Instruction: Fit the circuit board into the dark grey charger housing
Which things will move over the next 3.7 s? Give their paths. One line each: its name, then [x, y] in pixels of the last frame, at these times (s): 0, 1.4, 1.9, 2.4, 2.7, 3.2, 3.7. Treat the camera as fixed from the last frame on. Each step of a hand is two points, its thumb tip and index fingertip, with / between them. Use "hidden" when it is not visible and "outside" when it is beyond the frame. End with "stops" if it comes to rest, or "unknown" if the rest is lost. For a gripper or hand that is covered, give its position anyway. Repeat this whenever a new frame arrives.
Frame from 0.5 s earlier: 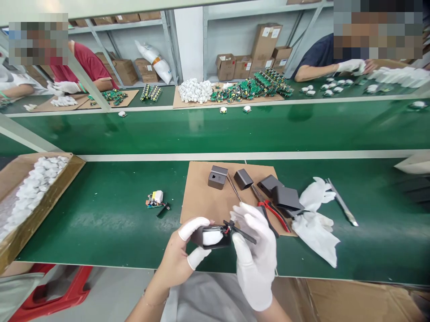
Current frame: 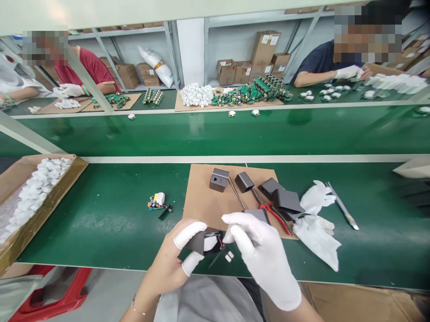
dark grey charger housing: [197, 242] [199, 261] [197, 249] [195, 247] [198, 245] [195, 246] [202, 260]
circuit board with white pad and wired black cover: [212, 242] [217, 262] [212, 249] [212, 246] [213, 246] [212, 250] [217, 256]
left hand: [199, 250]/[205, 225] [208, 279]/[219, 244] [203, 259]/[213, 235] [200, 260]/[210, 231] [203, 258]/[213, 232] [203, 261]/[213, 236] [201, 263]/[213, 246]
right hand: [235, 225]/[224, 224] [229, 246]/[227, 259] [227, 242]/[222, 243] [228, 232]/[229, 243] [230, 236]/[236, 243] [224, 241]/[236, 250] [226, 239]/[219, 240]

